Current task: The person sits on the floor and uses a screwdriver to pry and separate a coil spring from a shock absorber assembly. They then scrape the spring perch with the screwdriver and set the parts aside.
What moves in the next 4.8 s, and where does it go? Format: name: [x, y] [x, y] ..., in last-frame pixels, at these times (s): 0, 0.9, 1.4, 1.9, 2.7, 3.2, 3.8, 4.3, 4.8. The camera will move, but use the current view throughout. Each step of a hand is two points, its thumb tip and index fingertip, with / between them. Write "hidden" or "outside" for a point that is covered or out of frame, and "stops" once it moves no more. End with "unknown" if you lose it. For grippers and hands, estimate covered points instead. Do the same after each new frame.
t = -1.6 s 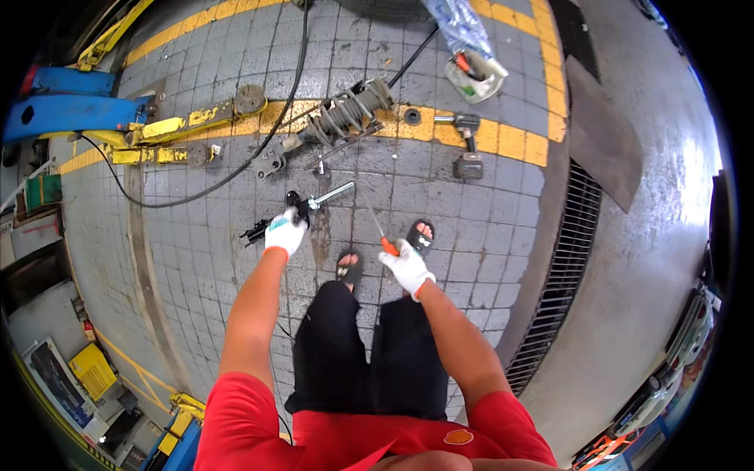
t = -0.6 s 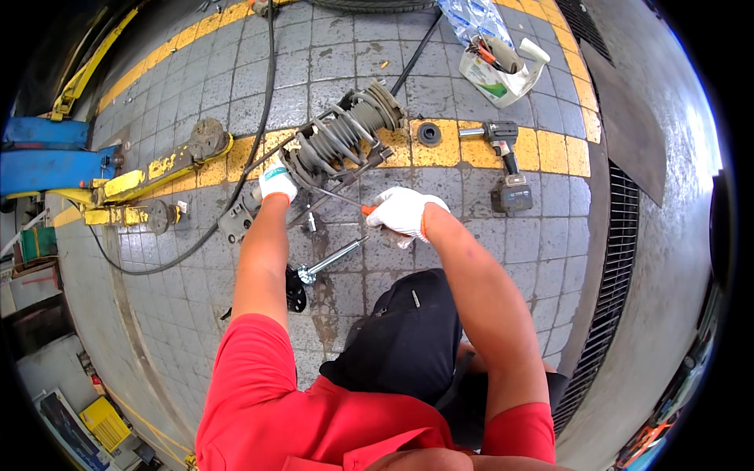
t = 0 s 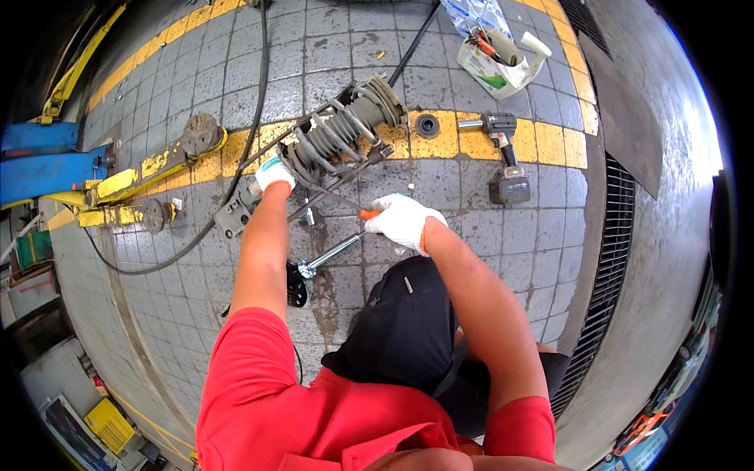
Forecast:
orange-handled screwdriver: [356, 208] [350, 230] [358, 214] [345, 245] [373, 192] [350, 236] [325, 240] [322, 229] [333, 220]
left hand: [285, 169]/[280, 167] [289, 169]/[284, 169] [288, 171]/[284, 168] [292, 172]/[287, 168] [299, 176]/[291, 174] [290, 178]/[286, 174] [288, 177]/[283, 172] [290, 172]/[284, 168] [290, 166]/[288, 165]
right hand: [369, 227]/[369, 219] [357, 247]/[361, 235] [368, 231]/[367, 218] [346, 259]/[353, 243] [385, 206]/[378, 195] [352, 251]/[357, 235] [321, 263]/[335, 241] [318, 254]/[330, 227] [329, 242]/[339, 220]

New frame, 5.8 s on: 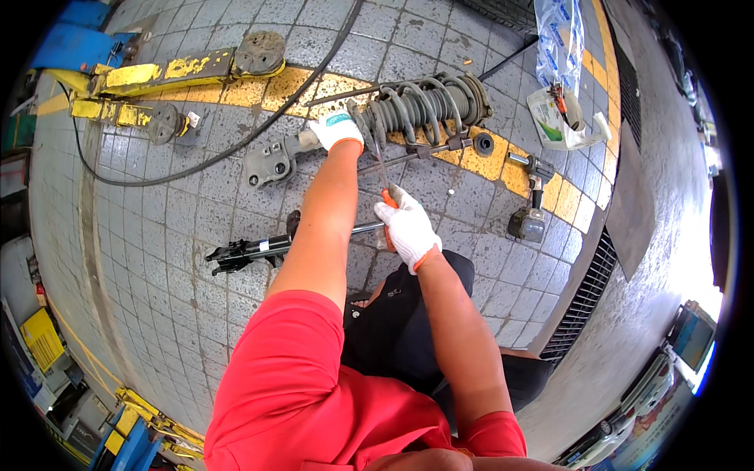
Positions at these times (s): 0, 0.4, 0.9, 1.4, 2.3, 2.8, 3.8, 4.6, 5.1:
orange-handled screwdriver: [385, 188] [372, 177] [360, 174] [373, 173] [384, 200] [378, 195] [355, 185] [384, 186] [366, 192]
right hand: [378, 206]/[389, 187] [359, 185]/[377, 170] [345, 180]/[367, 158] [358, 186]/[378, 164] [375, 213]/[389, 190] [367, 205]/[381, 186] [344, 183]/[357, 166] [371, 188]/[387, 164] [354, 175]/[380, 156]

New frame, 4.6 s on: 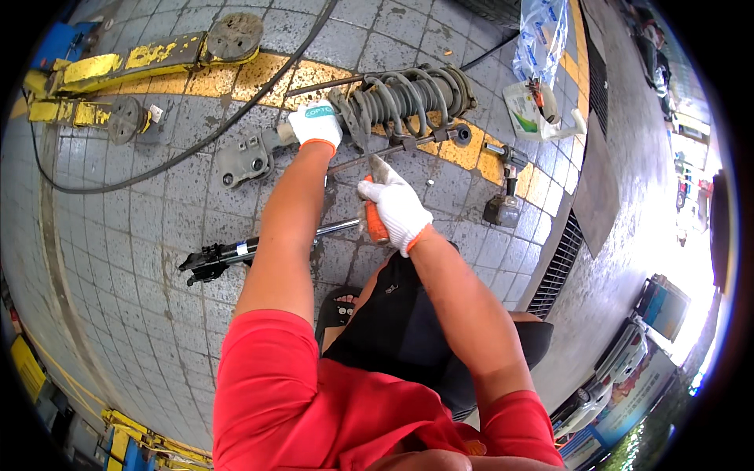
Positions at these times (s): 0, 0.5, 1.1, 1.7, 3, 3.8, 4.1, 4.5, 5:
orange-handled screwdriver: [370, 183] [352, 189] [283, 164] [387, 240] [404, 192] [393, 197] [392, 196] [396, 195] [412, 198]
gray strut assembly with coil spring: [373, 108] [375, 110] [368, 104] [363, 105] [367, 104] [361, 100] [357, 97] [344, 97] [357, 103]
left hand: [326, 122]/[323, 113] [328, 117]/[326, 111] [315, 118]/[311, 112] [321, 120]/[317, 111] [322, 133]/[309, 113] [315, 132]/[303, 112] [310, 132]/[299, 112] [294, 130]/[288, 115] [317, 133]/[305, 113]
right hand: [358, 186]/[370, 158] [341, 173]/[363, 151] [280, 159]/[282, 158] [376, 224]/[366, 193] [405, 193]/[399, 179] [394, 185]/[385, 193] [393, 189]/[378, 188] [397, 188]/[382, 190] [419, 203]/[400, 196]

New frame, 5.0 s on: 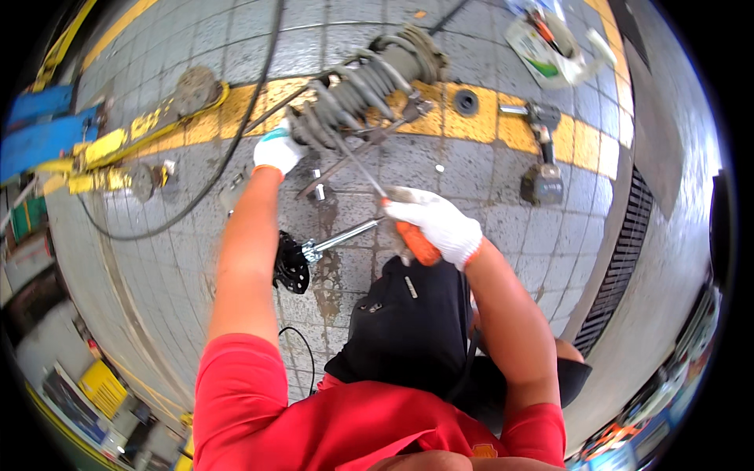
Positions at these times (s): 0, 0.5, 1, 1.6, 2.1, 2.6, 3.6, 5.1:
orange-handled screwdriver: [386, 203] [369, 206] [367, 229] [359, 210] [327, 207] [330, 210] [301, 201] [320, 215]
gray strut assembly with coil spring: [339, 104] [346, 104] [352, 109] stops
left hand: [306, 147]/[291, 130] [311, 145]/[297, 130] [317, 153]/[303, 141] [317, 150]/[306, 138] [308, 138]/[307, 132] [311, 137]/[308, 130] [318, 143]/[303, 124] [324, 141]/[307, 125]
right hand: [387, 209]/[380, 201] [380, 208]/[378, 203] [374, 235]/[371, 227] [361, 208]/[364, 206] [325, 199]/[334, 194] [334, 210]/[341, 203] [305, 195]/[315, 181] [326, 205]/[328, 190]

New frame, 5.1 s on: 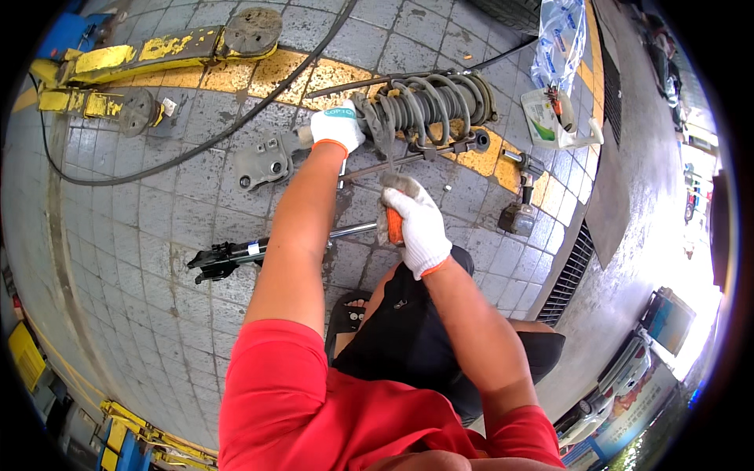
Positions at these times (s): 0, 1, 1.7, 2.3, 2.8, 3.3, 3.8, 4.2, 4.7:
orange-handled screwdriver: [392, 200] [373, 170] [395, 200] [502, 214] [487, 200] stops
left hand: [358, 134]/[343, 113] [354, 129]/[342, 114] [363, 135]/[345, 114] [350, 132]/[335, 105] [356, 106]/[340, 106] [356, 98]/[343, 112] [370, 81]/[357, 96] [375, 77]/[357, 93] [390, 114]/[361, 101]
right hand: [388, 193]/[385, 180] [364, 146]/[360, 137] [386, 190]/[381, 176] [507, 247]/[502, 234] [469, 92]/[465, 88] [436, 84]/[435, 95] [461, 88]/[459, 95] [461, 86]/[456, 92] [473, 95]/[476, 85]

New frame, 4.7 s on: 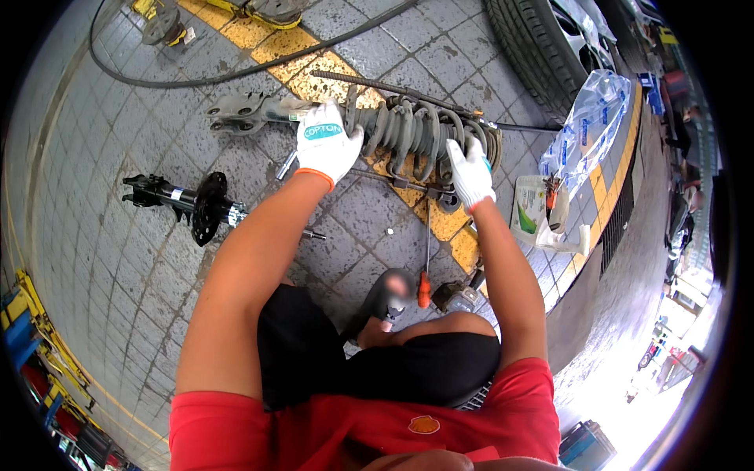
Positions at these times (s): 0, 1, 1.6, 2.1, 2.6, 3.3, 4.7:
orange-handled screwdriver: [426, 261] [380, 235] [345, 215] [338, 207] [341, 210] [337, 208] [323, 201]
left hand: [359, 125]/[336, 99] [331, 116]/[335, 102] stops
right hand: [459, 144]/[470, 138] [370, 262]/[382, 248] [334, 232]/[353, 215] [326, 216]/[339, 200] [327, 218]/[343, 203] [324, 218]/[342, 202] [309, 204]/[329, 194]

